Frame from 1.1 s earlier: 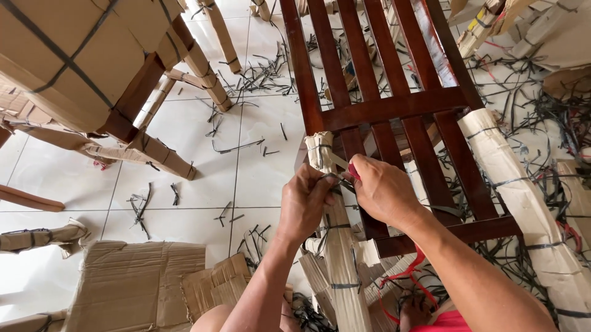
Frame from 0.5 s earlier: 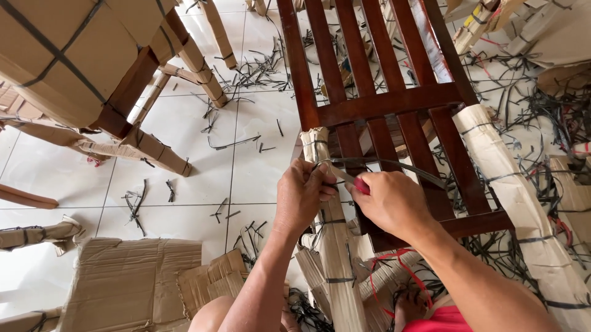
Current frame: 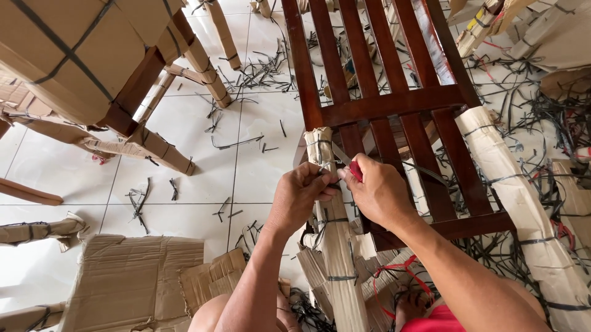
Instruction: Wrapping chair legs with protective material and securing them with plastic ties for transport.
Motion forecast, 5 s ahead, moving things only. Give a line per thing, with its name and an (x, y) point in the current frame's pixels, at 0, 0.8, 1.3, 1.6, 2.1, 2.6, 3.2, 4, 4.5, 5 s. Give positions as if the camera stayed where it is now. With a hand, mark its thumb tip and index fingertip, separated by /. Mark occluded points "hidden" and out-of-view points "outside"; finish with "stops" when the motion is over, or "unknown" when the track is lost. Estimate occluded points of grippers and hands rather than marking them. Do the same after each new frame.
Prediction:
red-handled knife: (350, 165) (353, 167) (354, 172) (350, 174) (347, 176) (338, 190) (342, 185) (346, 172) (346, 172) (363, 167)
long black tie strap: (338, 177) (340, 160) (350, 144) (342, 184) (360, 169) (362, 166) (359, 166) (360, 171) (359, 172) (354, 181)
left hand: (329, 176)/(330, 178) (324, 167)/(333, 171) (315, 167)/(324, 172) (335, 180)/(334, 181) (333, 185)/(337, 184) (327, 181)/(331, 186) (327, 193)/(311, 169) (338, 196)/(333, 189) (332, 190)/(328, 196) (319, 191)/(315, 188)
right hand: (346, 173)/(355, 181) (349, 176)/(355, 182) (351, 183)/(361, 184) (342, 182)/(354, 184) (340, 183)/(346, 178) (339, 190)/(331, 181) (340, 188)/(345, 188) (337, 182)/(346, 188) (336, 183)/(347, 189) (357, 177)/(368, 180)

